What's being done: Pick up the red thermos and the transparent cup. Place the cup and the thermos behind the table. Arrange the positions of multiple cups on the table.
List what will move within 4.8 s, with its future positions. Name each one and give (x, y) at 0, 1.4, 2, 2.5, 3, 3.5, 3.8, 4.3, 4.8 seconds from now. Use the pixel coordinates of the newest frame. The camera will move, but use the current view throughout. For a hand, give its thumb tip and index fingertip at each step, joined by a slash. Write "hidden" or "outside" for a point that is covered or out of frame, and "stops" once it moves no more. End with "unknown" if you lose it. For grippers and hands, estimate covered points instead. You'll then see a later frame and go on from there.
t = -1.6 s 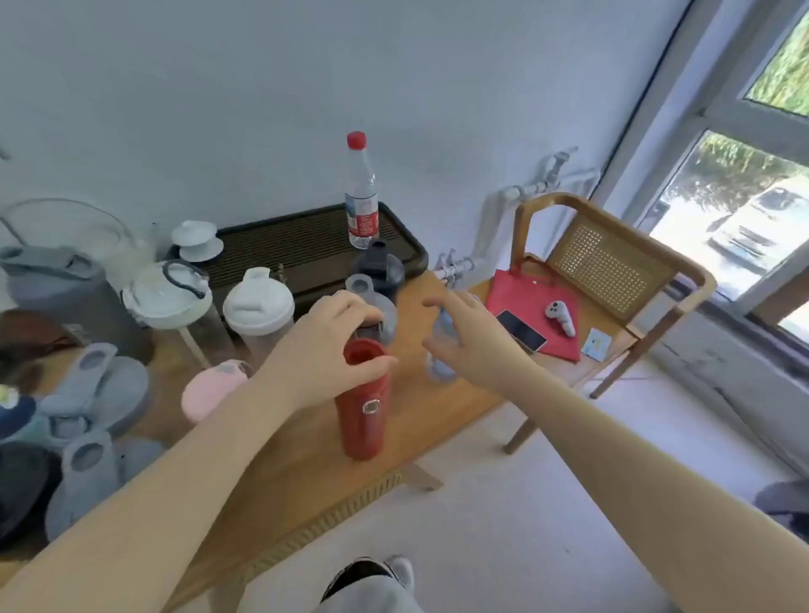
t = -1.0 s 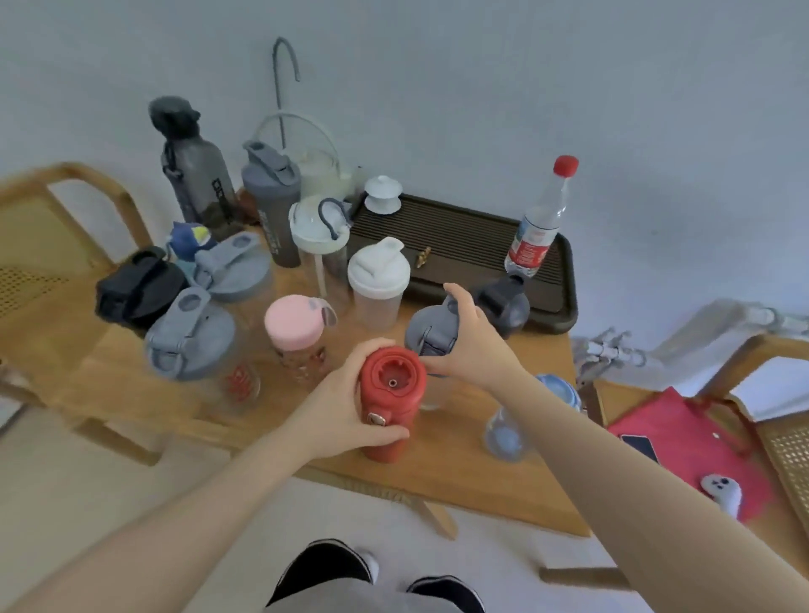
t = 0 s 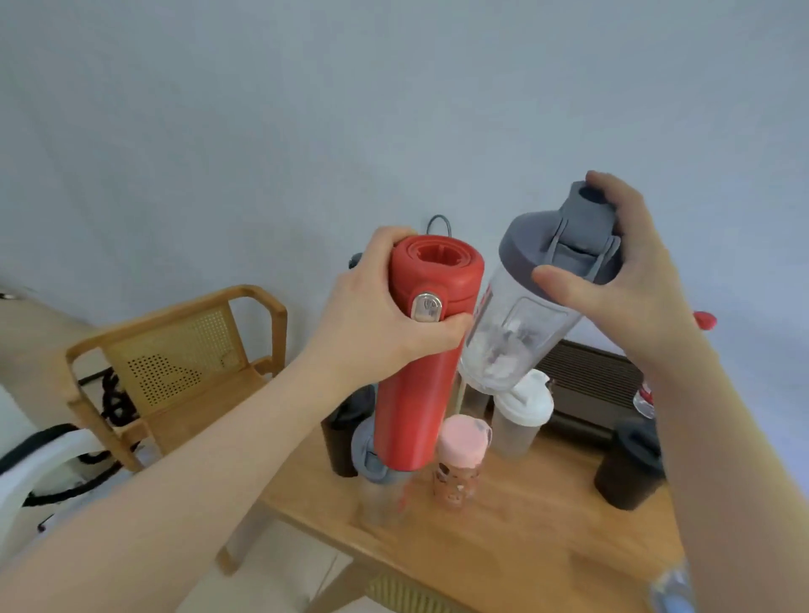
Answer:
red thermos: (423, 354) (333, 350) (328, 347) (330, 348) (330, 348) (330, 348) (330, 348) (330, 348) (322, 348)
clear shaker cup with grey lid: (537, 297) (357, 301) (358, 329) (352, 303) stops
opaque grey shaker bottle: (426, 323) (426, 323) (426, 323) (426, 323) (426, 323) (416, 322) (409, 316) (387, 308) (392, 302)
left hand: (471, 323)/(437, 249) (331, 332)/(333, 295) (314, 331)/(327, 296) (359, 306)/(356, 282) (355, 303)/(364, 280) (352, 302)/(366, 281) (346, 301)/(361, 280) (344, 299)/(360, 279) (330, 281)/(334, 258)
right hand: (539, 277)/(576, 170) (356, 315)/(395, 276) (360, 344)/(401, 318) (363, 269)/(360, 246) (355, 265)/(381, 246) (406, 304)/(428, 278) (395, 311)/(426, 276) (373, 292)/(418, 275) (296, 327)/(315, 294)

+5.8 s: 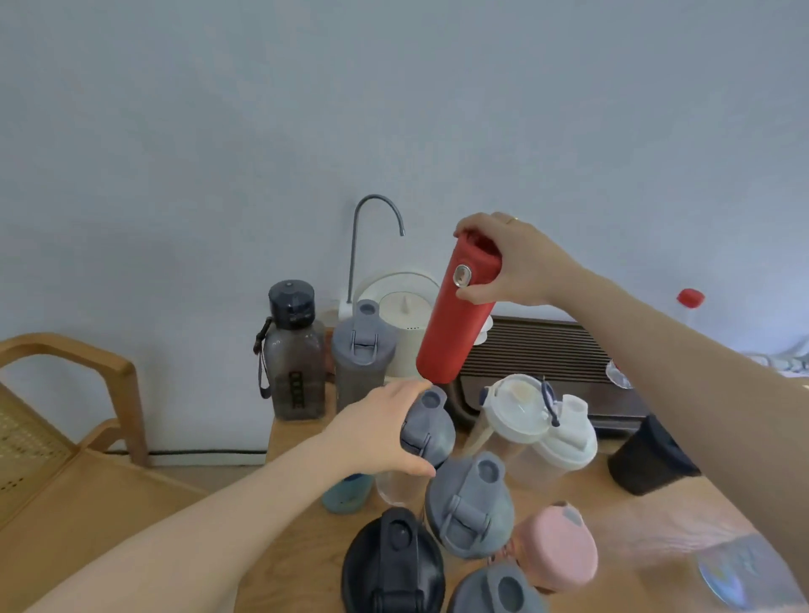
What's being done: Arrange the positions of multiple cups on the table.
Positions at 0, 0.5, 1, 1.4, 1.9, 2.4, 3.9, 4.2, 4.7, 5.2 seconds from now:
red thermos: (458, 310) (445, 364) (436, 355) stops
clear shaker cup with grey lid: (418, 445) (425, 437) (441, 405) (401, 400) (248, 426) (272, 422) (284, 417) stops
small teal cup with navy lid: (346, 493) (346, 493) (346, 493) (346, 493) (344, 471) (351, 480) (345, 503) (289, 557) (290, 566) (290, 566)
clear straw bottle with white lid: (509, 420) (509, 420) (509, 420) (509, 420) (509, 420) (509, 420) (407, 427) (366, 433) (364, 431) (376, 420)
left hand: (438, 468)/(436, 377) (424, 459)/(438, 370) (437, 431)/(450, 333) (399, 410)/(421, 290) (269, 450)/(292, 333) (293, 448)/(290, 363) (341, 525)/(372, 465) (283, 583)/(316, 500) (358, 540)/(390, 458) (411, 460)/(439, 386)
right hand: (456, 290)/(453, 236) (450, 369)/(429, 324) (477, 338)/(442, 297) (448, 335)/(420, 334) (333, 463)/(330, 407) (354, 491)/(344, 443) (402, 429)/(395, 363) (362, 437)/(351, 363) (456, 491)/(458, 430) (432, 527)/(457, 433)

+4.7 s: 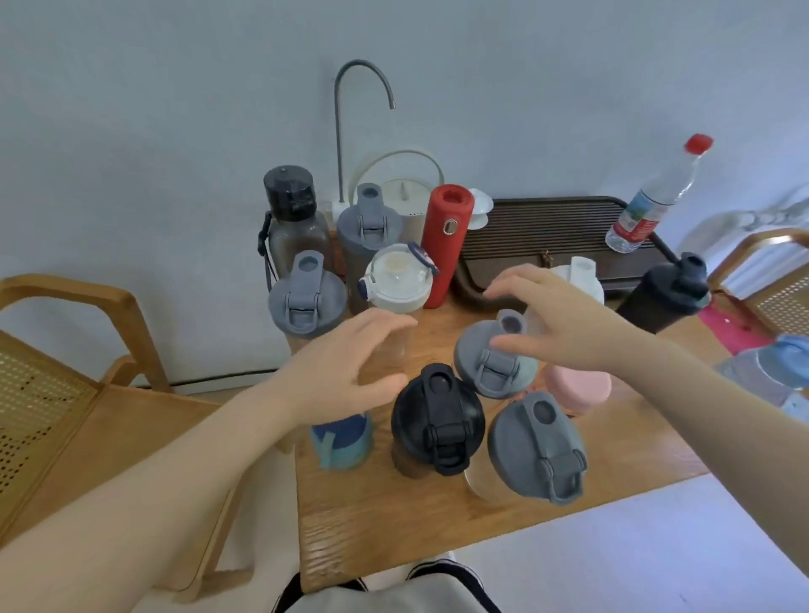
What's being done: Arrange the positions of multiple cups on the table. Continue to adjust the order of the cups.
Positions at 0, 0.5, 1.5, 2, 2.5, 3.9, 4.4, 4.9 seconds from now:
red thermos: (445, 243) (445, 243) (445, 243) (445, 243) (445, 243) (429, 223) (420, 219) (428, 219)
clear shaker cup with grey lid: (307, 307) (307, 307) (307, 307) (307, 307) (307, 307) (326, 299) (313, 312) (316, 298)
clear straw bottle with white lid: (397, 293) (399, 294) (394, 314) (383, 288) (383, 288) (383, 288) (383, 288) (374, 287)
grey-lidded shaker with black lettering: (494, 356) (486, 350) (451, 305) (461, 305) (458, 285) (447, 283) stops
large black shaker bottle: (435, 423) (435, 423) (420, 425) (456, 386) (479, 364) (489, 367) stops
left hand: (411, 381)/(424, 318) (438, 326)/(457, 254) (410, 318)/(417, 239) (454, 316)/(488, 268) (454, 302)/(481, 233) (332, 318)/(326, 239) (339, 327)/(325, 232) (322, 324)/(330, 257)
right hand: (488, 340)/(481, 290) (466, 376)/(478, 298) (423, 475)/(394, 378) (458, 410)/(450, 330) (470, 354)/(476, 284) (423, 227)/(428, 186) (408, 185)/(412, 173) (371, 299)/(374, 219)

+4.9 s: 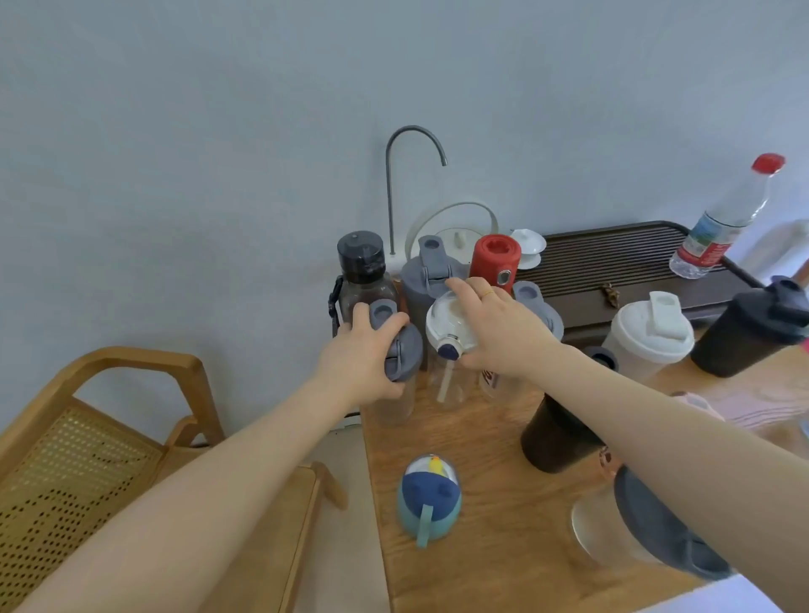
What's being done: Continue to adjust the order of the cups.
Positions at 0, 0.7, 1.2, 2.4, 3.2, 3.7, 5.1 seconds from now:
small teal cup with navy lid: (429, 499) (429, 499) (429, 499) (422, 502) (526, 535) (576, 511) (577, 482)
large black shaker bottle: (562, 423) (562, 423) (560, 407) (362, 390) (418, 434) (407, 439) (407, 439)
wide clear shaker with grey lid: (645, 521) (659, 516) (646, 519) (537, 438) (537, 438) (539, 395) (485, 402)
frosted shaker with white lid: (646, 336) (646, 336) (646, 336) (646, 336) (646, 336) (646, 336) (605, 384)
left hand: (401, 386)/(403, 316) (618, 433)/(637, 344) (625, 455)/(609, 362) (382, 463)/(377, 339) (434, 479)/(440, 374) (560, 456)/(586, 394) (605, 495)/(585, 425)
right hand: (451, 356)/(446, 275) (660, 500)/(654, 443) (665, 584)/(620, 452) (414, 536)/(409, 459) (530, 568)/(500, 483) (606, 537)/(558, 468) (599, 394)/(577, 336)

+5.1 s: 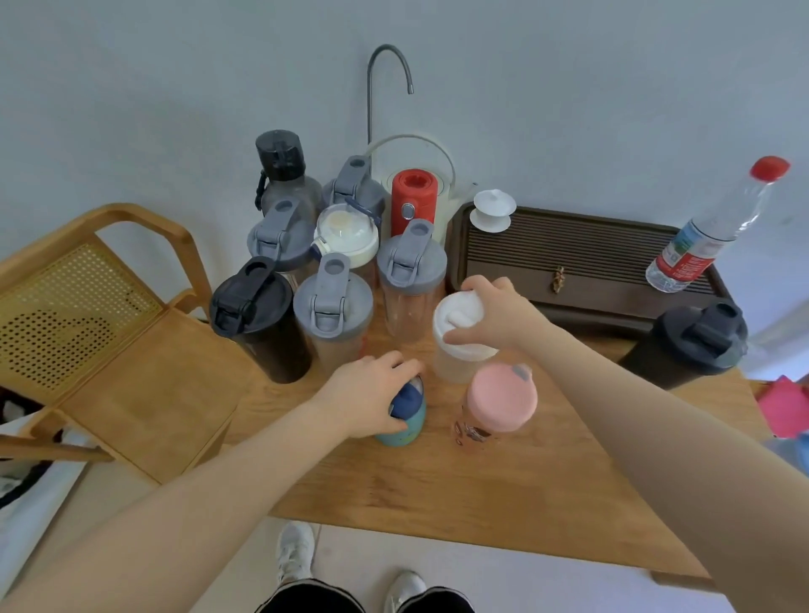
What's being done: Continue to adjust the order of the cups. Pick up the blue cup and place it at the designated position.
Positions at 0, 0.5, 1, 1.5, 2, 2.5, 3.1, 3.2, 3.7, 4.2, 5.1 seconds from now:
small teal cup with navy lid: (402, 411) (375, 430) (379, 431) (520, 293) (466, 325) (475, 307) stops
frosted shaker with white lid: (461, 335) (415, 346) (415, 346) (431, 347) (403, 331) (405, 348) stops
patterned cup with pink lid: (496, 403) (496, 403) (496, 403) (496, 403) (496, 403) (500, 370) (503, 355) (503, 354) (508, 344) (497, 361) (497, 361)
small black shaker bottle: (686, 344) (686, 344) (686, 344) (686, 344) (686, 344) (686, 344) (613, 334) (571, 334) (548, 318) stops
translucent blue bottle: (795, 472) (795, 472) (795, 472) (795, 472) (795, 472) (795, 472) (795, 472) (795, 472) (795, 472) (755, 464) (517, 367)
left hand: (404, 420)/(422, 362) (376, 464)/(387, 370) (342, 361)/(387, 337) (429, 381)/(462, 331) (442, 399)/(459, 337) (508, 395)/(524, 327) (515, 374)/(535, 316) (516, 374)/(532, 315) (516, 397)/(535, 349) (662, 458)/(682, 422) (602, 375)/(575, 271)
right hand: (443, 338)/(462, 287) (380, 414)/(395, 396) (372, 436)/(395, 372) (521, 289)/(541, 234) (458, 332)/(461, 279) (589, 315)/(583, 302) (600, 330)/(620, 281) (563, 329)/(578, 282) (564, 345)/(588, 294) (793, 471)/outside (522, 283)/(505, 285)

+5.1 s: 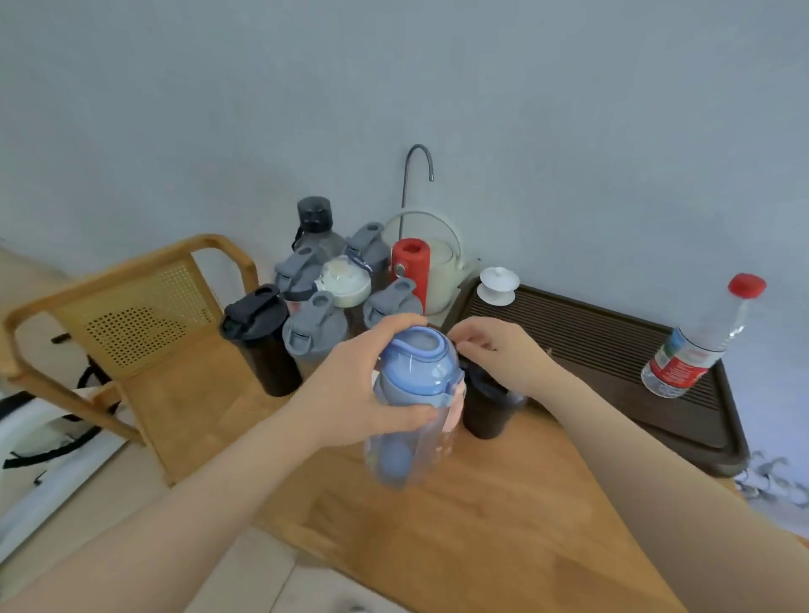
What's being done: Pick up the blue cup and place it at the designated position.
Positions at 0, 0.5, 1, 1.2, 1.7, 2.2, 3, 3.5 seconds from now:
small teal cup with navy lid: (439, 359) (442, 358) (499, 273) (530, 314) (497, 452) (483, 442) (470, 441) (470, 437)
patterned cup with pink lid: (453, 411) (453, 411) (453, 411) (453, 411) (453, 411) (453, 411) (432, 408) (422, 408)
translucent blue bottle: (411, 404) (362, 336) (398, 286) (438, 275) (459, 325) (441, 352) (430, 348) (430, 348)
left hand: (447, 415)/(439, 325) (384, 337)/(391, 271) (421, 275)/(430, 215) (474, 259)/(467, 205) (491, 333)/(486, 296) (458, 362)/(459, 328) (392, 443)/(438, 389) (334, 424)/(376, 380)
right hand: (458, 343)/(444, 342) (438, 376)/(425, 356) (500, 277)/(502, 239) (539, 305)/(547, 270) (506, 459)/(511, 412) (474, 454)/(508, 401) (499, 395)/(501, 385) (447, 459)/(498, 418)

